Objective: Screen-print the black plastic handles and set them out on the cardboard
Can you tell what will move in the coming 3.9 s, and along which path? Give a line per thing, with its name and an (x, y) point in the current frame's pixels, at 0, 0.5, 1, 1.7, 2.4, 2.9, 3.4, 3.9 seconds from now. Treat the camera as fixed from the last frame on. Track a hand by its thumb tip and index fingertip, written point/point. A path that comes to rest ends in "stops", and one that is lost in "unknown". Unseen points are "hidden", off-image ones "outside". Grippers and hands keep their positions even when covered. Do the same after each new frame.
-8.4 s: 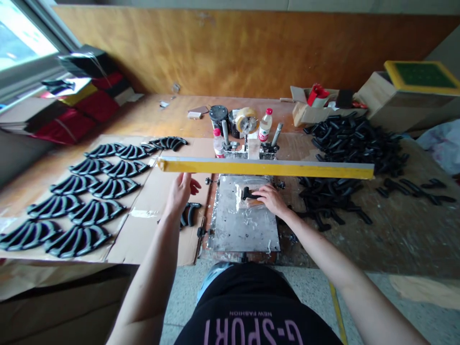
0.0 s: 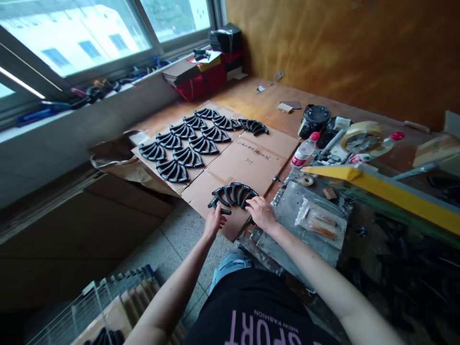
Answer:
fan-shaped bunch of black handles: (234, 195) (227, 193) (225, 190) (222, 184) (222, 181) (223, 177) (247, 137) (244, 130)
left hand: (221, 204)/(226, 216) (215, 202)/(219, 214) (213, 194)/(216, 204) (219, 192)/(216, 189) (217, 188)/(215, 186) (232, 196)/(227, 188) (252, 153)/(249, 147) (252, 145)/(245, 142)
right hand: (246, 208)/(245, 203) (235, 197)/(240, 193) (234, 200)/(237, 194) (234, 200)/(236, 193) (234, 200)/(235, 192) (234, 201)/(237, 189) (234, 208)/(233, 195) (234, 214)/(232, 197)

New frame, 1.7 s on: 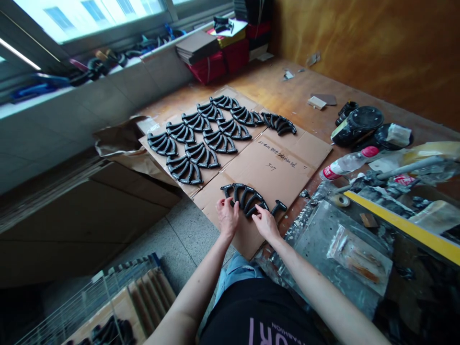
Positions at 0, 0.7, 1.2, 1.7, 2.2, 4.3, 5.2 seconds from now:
yellow-edged printing screen frame: (413, 218) (413, 218) (413, 218) (413, 218) (413, 218) (324, 202) hidden
fan-shaped bunch of black handles: (244, 197) (244, 195) (246, 192) (276, 142) (272, 132) (368, 178) hidden
left hand: (238, 203)/(234, 199) (235, 199)/(233, 195) (250, 208)/(246, 198) (277, 158)/(273, 150) (276, 147)/(268, 143) (365, 267)/(354, 258) outside
right hand: (254, 215)/(255, 205) (254, 215)/(254, 204) (255, 216)/(258, 202) (252, 224)/(252, 206) (251, 228)/(250, 208) outside outside

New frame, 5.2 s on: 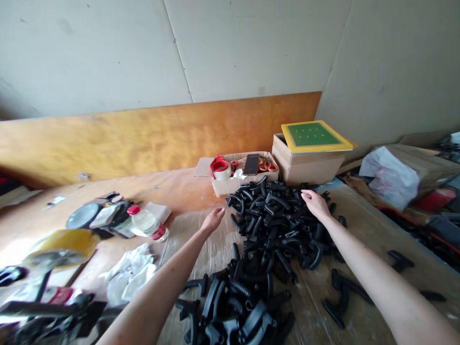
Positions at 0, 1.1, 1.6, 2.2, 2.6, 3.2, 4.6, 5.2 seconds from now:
pile of black plastic handles: (270, 240) (274, 245) (274, 263) (280, 246) (279, 254) (265, 298) (293, 276) (301, 277)
left hand: (224, 209)/(225, 211) (238, 214)/(237, 211) (222, 257)/(226, 254) (239, 196)/(238, 196) (244, 202)/(243, 197) (217, 258)/(224, 236) (258, 208)/(254, 198) (260, 201)/(256, 192)
right hand: (303, 195)/(300, 192) (270, 200)/(272, 205) (267, 256)/(262, 252) (271, 191)/(271, 190) (261, 197)/(260, 197) (243, 268)/(237, 250) (294, 188)/(298, 185) (295, 197)/(300, 191)

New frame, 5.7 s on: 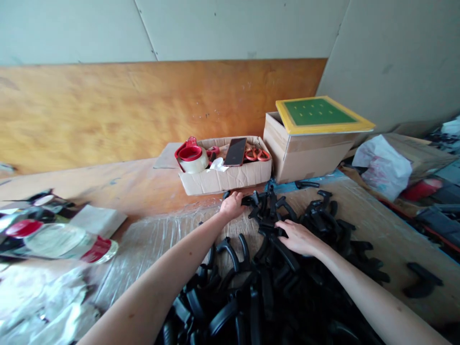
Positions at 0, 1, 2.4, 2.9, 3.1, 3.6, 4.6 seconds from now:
pile of black plastic handles: (277, 278) (289, 291) outside outside outside outside outside
left hand: (246, 207)/(244, 196) (283, 211)/(277, 211) outside (238, 211)/(233, 201) (232, 213)/(233, 210) (207, 286)/(216, 279) (255, 313)/(258, 292)
right hand: (279, 236)/(272, 227) (306, 190)/(307, 187) outside (252, 227)/(261, 217) (251, 235)/(259, 236) (229, 293)/(226, 259) (349, 249)/(355, 250)

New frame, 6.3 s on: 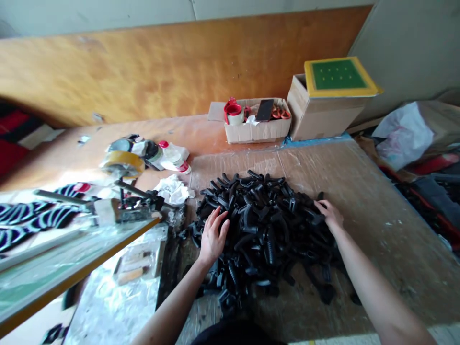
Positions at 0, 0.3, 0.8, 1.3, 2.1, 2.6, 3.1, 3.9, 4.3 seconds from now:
yellow-edged printing screen frame: (65, 264) (65, 264) (65, 264) (65, 264) (65, 264) (114, 243) (94, 301) (137, 281) (137, 283)
small ink-covered squeegee: (106, 212) (106, 212) (106, 212) (106, 212) (106, 212) (106, 212) (106, 212) (103, 271) (97, 281)
black plastic handle: hidden hidden (249, 211) (155, 272) (99, 282) (98, 276) hidden hidden hidden
left hand: (227, 222)/(227, 213) (228, 225)/(228, 215) (185, 280)/(191, 265) (75, 337)/(108, 309) (25, 304)/(52, 291) outside outside (47, 313)/(73, 285) (44, 313)/(73, 286)
right hand: (315, 202)/(316, 204) (315, 211)/(317, 209) (240, 218)/(252, 202) (143, 281)/(162, 261) (104, 288)/(98, 285) (96, 292)/(92, 271) unknown

